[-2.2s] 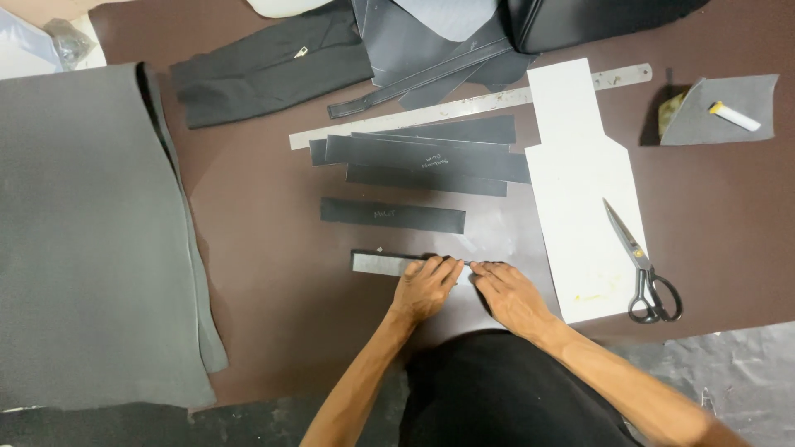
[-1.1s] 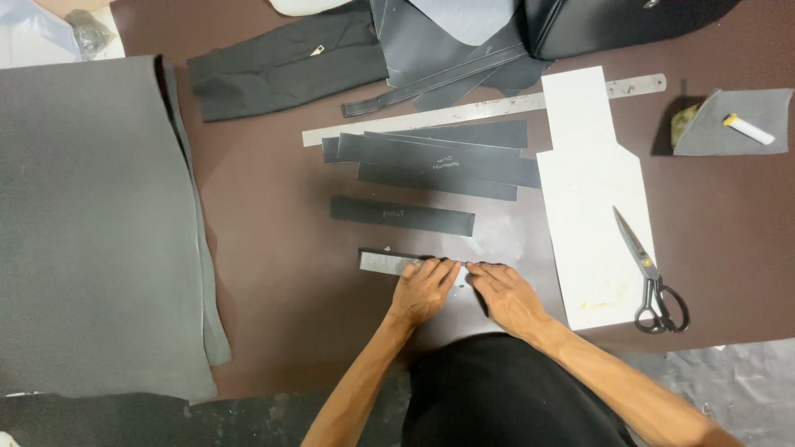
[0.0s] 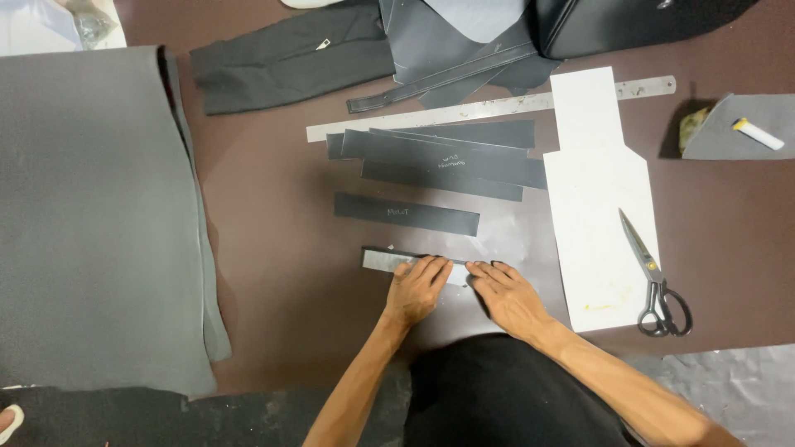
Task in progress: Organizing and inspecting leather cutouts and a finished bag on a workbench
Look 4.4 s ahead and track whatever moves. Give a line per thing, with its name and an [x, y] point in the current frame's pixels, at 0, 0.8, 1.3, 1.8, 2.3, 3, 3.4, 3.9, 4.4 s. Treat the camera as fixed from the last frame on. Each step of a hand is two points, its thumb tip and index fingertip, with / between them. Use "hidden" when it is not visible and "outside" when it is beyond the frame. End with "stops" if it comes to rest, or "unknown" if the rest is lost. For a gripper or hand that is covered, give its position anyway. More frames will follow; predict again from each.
black leather strip with folded edge: [434, 267] [434, 267] [439, 269] [436, 268] [433, 267] [483, 308] [482, 344] [500, 289] [523, 283]
left hand: [437, 276]/[452, 266] [449, 285]/[462, 263] [416, 282]/[427, 253] [438, 280]/[423, 255] [407, 279]/[388, 260] [484, 344]/[487, 332] [428, 297]/[415, 256] [384, 304]/[378, 278] [390, 275]/[373, 246]
right hand: [479, 286]/[476, 286] [495, 292]/[492, 291] [530, 291]/[515, 288] [507, 289]/[499, 291] [501, 276]/[500, 267] [491, 319]/[469, 281] [534, 381]/[517, 362] [597, 292]/[601, 281] [647, 287]/[651, 339]

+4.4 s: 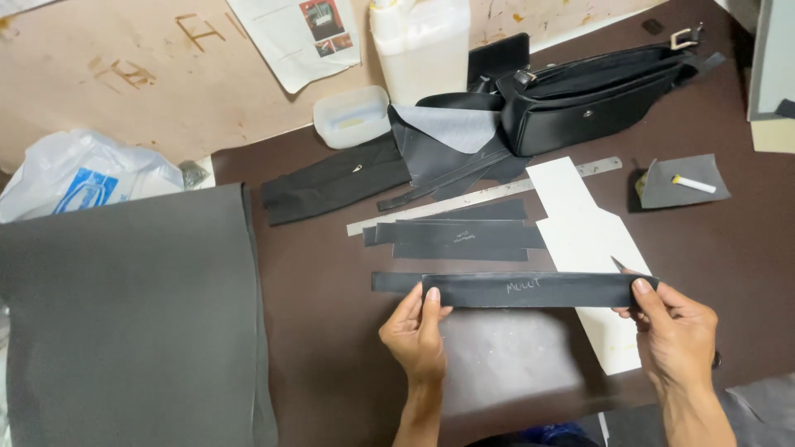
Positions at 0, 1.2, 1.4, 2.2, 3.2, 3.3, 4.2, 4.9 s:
black leather strip with folded edge: [538, 291] [598, 250] [599, 244] [548, 265] [572, 296] [577, 300] [583, 309] [594, 306]
left hand: [435, 294]/[418, 280] [482, 263]/[477, 259] [484, 264]/[477, 258] [436, 298]/[439, 293] [569, 293]/[573, 280] [579, 287]/[577, 289] [583, 295]/[577, 301] [590, 292]/[588, 296]
right hand: [637, 283]/[656, 324] [689, 225]/[690, 245] [686, 221]/[684, 215] [647, 220]/[644, 214] [574, 284]/[566, 287] [576, 286]/[568, 288] [596, 290]/[589, 300] [599, 290]/[579, 294]

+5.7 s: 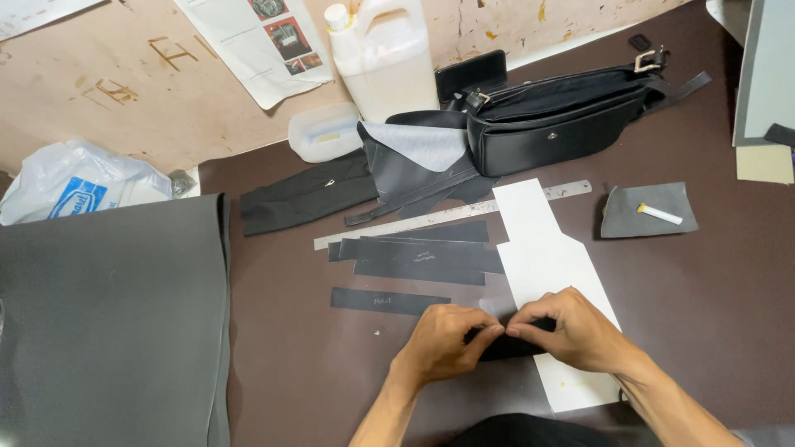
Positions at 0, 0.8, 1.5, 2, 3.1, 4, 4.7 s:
black leather strip with folded edge: [506, 343] [501, 343] [499, 340] [503, 329] [493, 341] [498, 331] [472, 345]
left hand: [499, 329]/[497, 335] [492, 329]/[492, 331] [489, 328]/[487, 333] [482, 322]/[478, 328] [483, 330]/[478, 335] [498, 334]/[493, 335] [414, 345]/[400, 337]
right hand: [509, 330]/[510, 339] [501, 335]/[483, 325] [503, 328]/[499, 335] [507, 320]/[495, 306] [494, 334]/[478, 316] [490, 311]/[488, 316] [508, 351]/[510, 349]

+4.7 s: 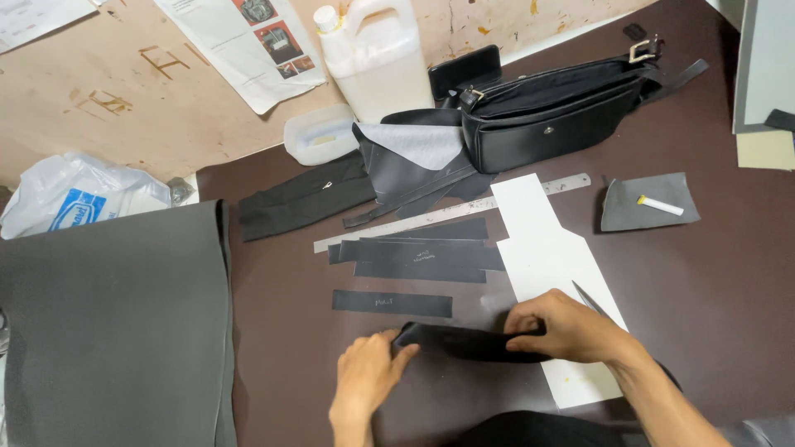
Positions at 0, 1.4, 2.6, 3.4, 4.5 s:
black leather strip with folded edge: [472, 344] [488, 325] [516, 314] [486, 298] [453, 353]
left hand: [414, 345]/[400, 338] [478, 302]/[484, 297] [442, 361]/[443, 336] [369, 312]/[342, 292] [383, 366]/[368, 356]
right hand: [508, 349]/[510, 347] [493, 307]/[489, 301] [594, 268]/[614, 228] [590, 270]/[594, 253] [512, 333]/[515, 314]

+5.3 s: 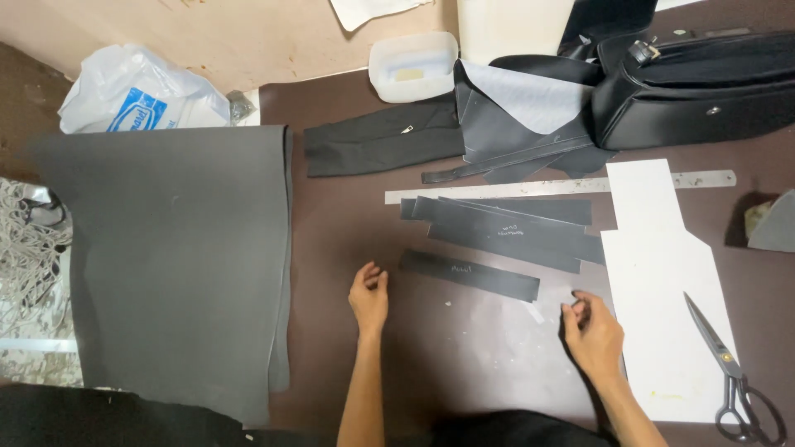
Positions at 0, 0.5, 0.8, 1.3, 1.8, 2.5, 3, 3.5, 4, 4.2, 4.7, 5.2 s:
black leather strip with folded edge: [470, 273] [470, 273] [470, 273] [470, 273] [470, 273] [472, 278] [471, 312] [471, 291] [467, 276] [467, 278] [467, 277] [473, 292]
left hand: [382, 273]/[374, 264] [383, 272]/[379, 266] [385, 275]/[380, 268] [384, 275]/[380, 268] [385, 272]/[381, 266] [413, 274]/[406, 274] [403, 302]/[403, 299] [415, 292]/[394, 272] [409, 263]/[398, 252] [411, 271]/[397, 255] [401, 273]/[397, 265] [400, 291]/[397, 282]
right hand: [567, 307]/[576, 295] [568, 309]/[569, 309] [564, 308]/[569, 307] [563, 307]/[567, 305] [563, 305]/[568, 303] [525, 295]/[541, 282] [538, 326]/[542, 319] [532, 304]/[536, 299] [523, 295]/[538, 281] [520, 296]/[538, 283] [527, 298]/[532, 291] [545, 304]/[553, 288]

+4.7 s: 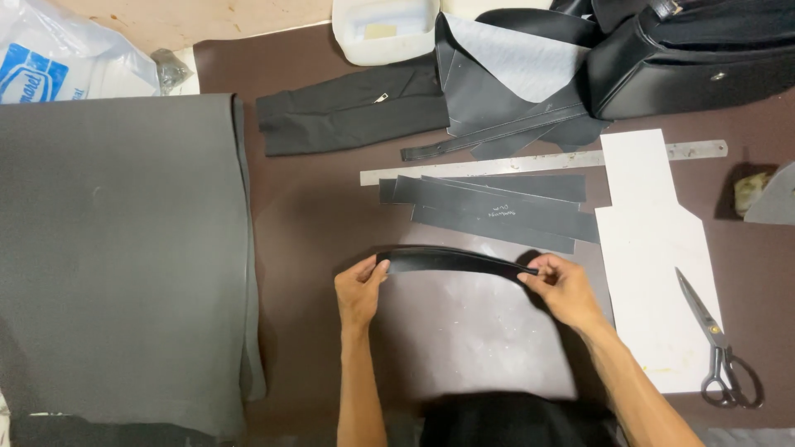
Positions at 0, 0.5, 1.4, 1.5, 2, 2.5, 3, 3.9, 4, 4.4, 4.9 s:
black leather strip with folded edge: [457, 261] [464, 277] [449, 249] stops
flat black leather strip: [457, 257] [464, 273] hidden hidden hidden hidden hidden hidden hidden hidden hidden
left hand: [386, 263]/[380, 254] [387, 283]/[382, 273] [400, 329]/[385, 311] [399, 329]/[383, 311] [450, 340]/[455, 330] [472, 353]/[479, 347] [469, 368]/[468, 379] [492, 362]/[514, 349] [488, 354]/[509, 350] [488, 330]/[495, 329] [473, 355]/[483, 349]
right hand: [522, 281]/[526, 272] [540, 286]/[548, 268] [581, 313]/[583, 304] [580, 314]/[582, 304] [573, 327]/[571, 314] [483, 381]/[480, 346] [484, 392]/[483, 349] [493, 371]/[493, 398] [497, 379]/[473, 354] [496, 387]/[487, 333] [504, 430]/[475, 354]

